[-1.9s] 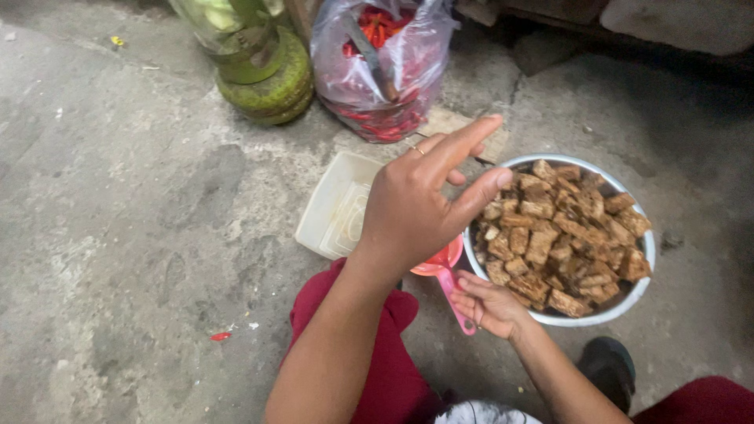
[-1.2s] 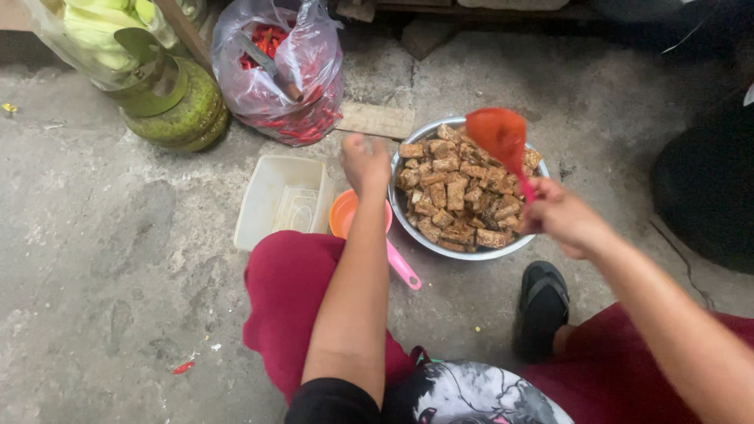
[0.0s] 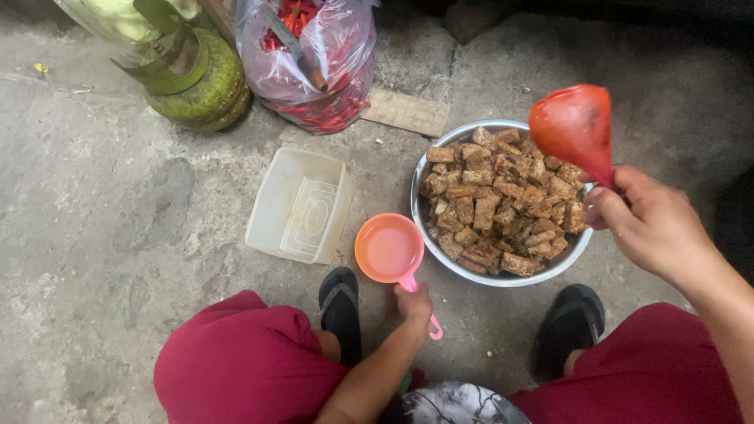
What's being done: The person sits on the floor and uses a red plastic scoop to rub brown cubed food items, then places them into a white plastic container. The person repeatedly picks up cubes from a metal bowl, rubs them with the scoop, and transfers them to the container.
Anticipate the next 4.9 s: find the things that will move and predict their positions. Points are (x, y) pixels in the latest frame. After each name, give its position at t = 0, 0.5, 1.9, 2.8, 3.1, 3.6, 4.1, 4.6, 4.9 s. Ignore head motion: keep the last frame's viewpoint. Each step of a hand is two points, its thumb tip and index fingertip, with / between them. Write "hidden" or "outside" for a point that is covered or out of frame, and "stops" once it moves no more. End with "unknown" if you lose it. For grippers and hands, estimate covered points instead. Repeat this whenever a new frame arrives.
red plastic scoop: (575, 130) (532, 164) (532, 176) (530, 178) (587, 133) (655, 130) (585, 194) (556, 177) (523, 163)
white plastic container: (299, 206) (299, 206) (317, 195) (326, 197) stops
brown tempeh cube: hidden hidden hidden hidden hidden hidden hidden (495, 172) (469, 188)
left hand: (424, 284)/(408, 284) (435, 237)/(393, 211) (345, 223)/(337, 212) (371, 216)/(354, 202) (472, 157)/(431, 108) (470, 225)/(462, 209) (473, 235)/(463, 224) (485, 160)/(502, 150) (463, 165)/(482, 145)
right hand: (596, 194)/(591, 192) (561, 212)/(563, 194) (558, 219)/(560, 171) (555, 224)/(561, 175) (584, 193)/(614, 135) (642, 188)/(678, 150) (596, 233)/(612, 181) (575, 197)/(588, 155) (532, 195)/(548, 147)

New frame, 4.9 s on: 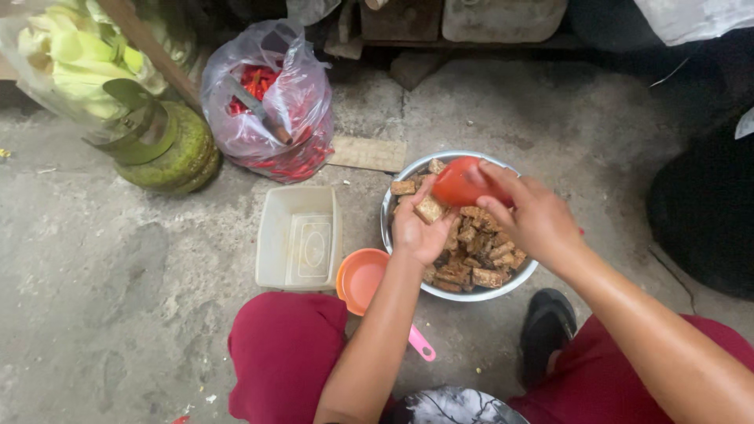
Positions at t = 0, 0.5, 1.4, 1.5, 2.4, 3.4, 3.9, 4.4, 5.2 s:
red plastic scoop: (467, 183) (492, 161) (506, 161) (492, 179) (481, 202) (512, 158) (455, 189) (479, 176) hidden
brown tempeh cube: (429, 210) (436, 208) (448, 215) (446, 219) (452, 233) (437, 205) (422, 210) (434, 208) (294, 209)
left hand: (420, 191)/(434, 172) (399, 193)/(438, 179) (397, 200)/(449, 184) (391, 198)/(456, 181) (419, 207)/(454, 186) (426, 196)/(434, 180) (410, 197)/(415, 184) (415, 190)/(450, 184) (292, 210)/(289, 211)
right hand: (478, 208)/(484, 167) (495, 193)/(498, 154) (503, 193)/(512, 151) (507, 202)/(513, 161) (502, 220)/(507, 181) (519, 184)/(533, 148) (474, 214)/(479, 177) (496, 200)/(507, 161) unknown

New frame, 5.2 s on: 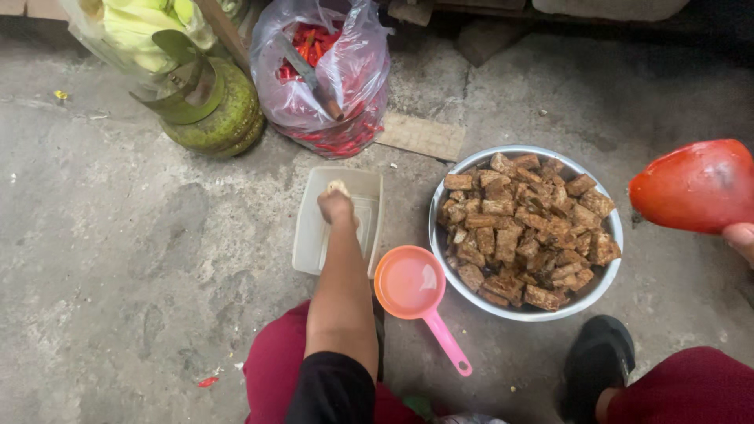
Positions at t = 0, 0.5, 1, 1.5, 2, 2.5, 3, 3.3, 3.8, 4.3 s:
red plastic scoop: hidden hidden (701, 234) (698, 236) (660, 241) (555, 260) (556, 239) (564, 243) (603, 211) (575, 223)
white plastic container: (337, 223) (337, 229) (362, 208) stops
brown tempeh cube: (337, 188) (371, 207) (398, 214) hidden hidden hidden hidden hidden hidden hidden
brown tempeh cube: hidden hidden hidden hidden (496, 192) (498, 251) (504, 251) (506, 256) (521, 246) (506, 243)
left hand: (335, 186)/(331, 187) (374, 217)/(368, 207) (363, 171)/(356, 162) (458, 189)/(468, 177) (486, 176)/(515, 173) (471, 210)/(519, 208) (462, 214)/(516, 211) (462, 214)/(527, 210) (470, 216)/(531, 210) (451, 210)/(522, 203)

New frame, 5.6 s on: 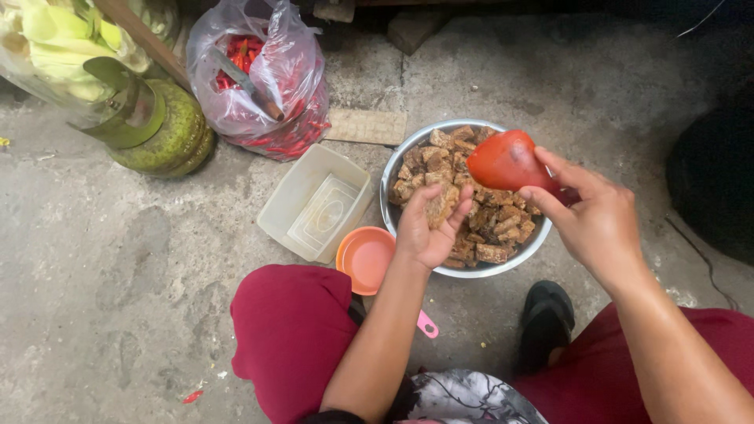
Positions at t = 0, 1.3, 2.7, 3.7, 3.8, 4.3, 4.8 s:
red plastic scoop: (508, 163) (475, 181) (618, 198) (586, 204) (583, 200) (579, 193) (520, 189)
brown tempeh cube: (442, 204) (428, 205) (350, 193) (356, 197) stops
brown tempeh cube: hidden hidden hidden hidden hidden (429, 218) (453, 191)
left hand: (437, 189)/(441, 185) (403, 179)/(434, 164) (354, 198)/(362, 190) (375, 177)/(368, 185) (399, 197)/(389, 208) (430, 206)/(432, 212) (435, 171)/(454, 168)
right hand: (525, 196)/(541, 152) (489, 210)/(497, 166) (605, 206)/(613, 181) (611, 235)/(627, 192) (607, 230)/(624, 188) (602, 226)/(622, 177) (543, 226)/(558, 173)

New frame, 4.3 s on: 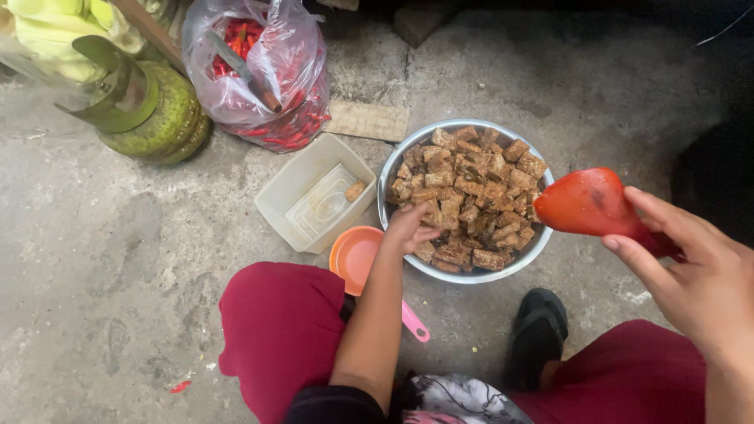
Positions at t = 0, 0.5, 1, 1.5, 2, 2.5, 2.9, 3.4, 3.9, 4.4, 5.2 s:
red plastic scoop: (588, 204) (526, 198) (502, 189) (475, 216) (503, 188) (485, 201) (506, 177) (491, 190) (497, 199) (514, 186) (518, 165)
brown tempeh cube: (431, 217) (456, 193) (448, 211) (447, 228) (443, 208) (440, 209) (445, 205) (441, 215) (454, 221) (460, 244) (463, 228)
left hand: (432, 205)/(434, 211) (438, 172)/(459, 170) (415, 190)/(454, 178) (408, 190)/(455, 176) (405, 190)/(447, 175) (406, 185)/(446, 172) (404, 178)/(453, 166) (404, 187)/(451, 155) (444, 228)/(419, 145) (408, 179)/(471, 169) (407, 164)/(481, 161)
right hand: (610, 239)/(634, 189) (548, 237)/(567, 183) (509, 228)/(520, 181) (508, 241)/(516, 192) (518, 231)/(524, 185) (515, 234)/(515, 191) (522, 218)/(527, 175) (516, 226)/(531, 175) (517, 232)/(520, 184) (535, 220)/(545, 169) (536, 198)/(553, 155)

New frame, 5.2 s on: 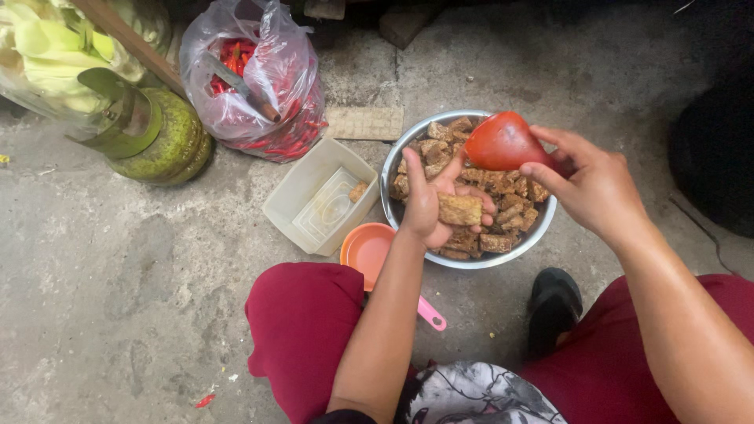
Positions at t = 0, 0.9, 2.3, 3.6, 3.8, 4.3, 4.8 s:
red plastic scoop: (505, 144) (495, 149) (486, 149) (477, 166) (464, 183) (466, 174) (476, 154)
brown tempeh cube: (459, 210) (444, 189) (430, 181) (430, 179) (431, 175) (427, 180) (422, 182)
left hand: (400, 152)/(470, 145) (428, 171)/(442, 156) (392, 166)/(432, 145) (393, 166)/(431, 144) (393, 165)/(432, 143) (390, 169)/(426, 143) (384, 171)/(423, 147)
right hand: (525, 173)/(537, 131) (512, 185)/(519, 144) (508, 187)/(502, 149) (506, 198)/(498, 162) (498, 203)/(492, 165) (495, 200)/(489, 160) (499, 192)/(497, 151)

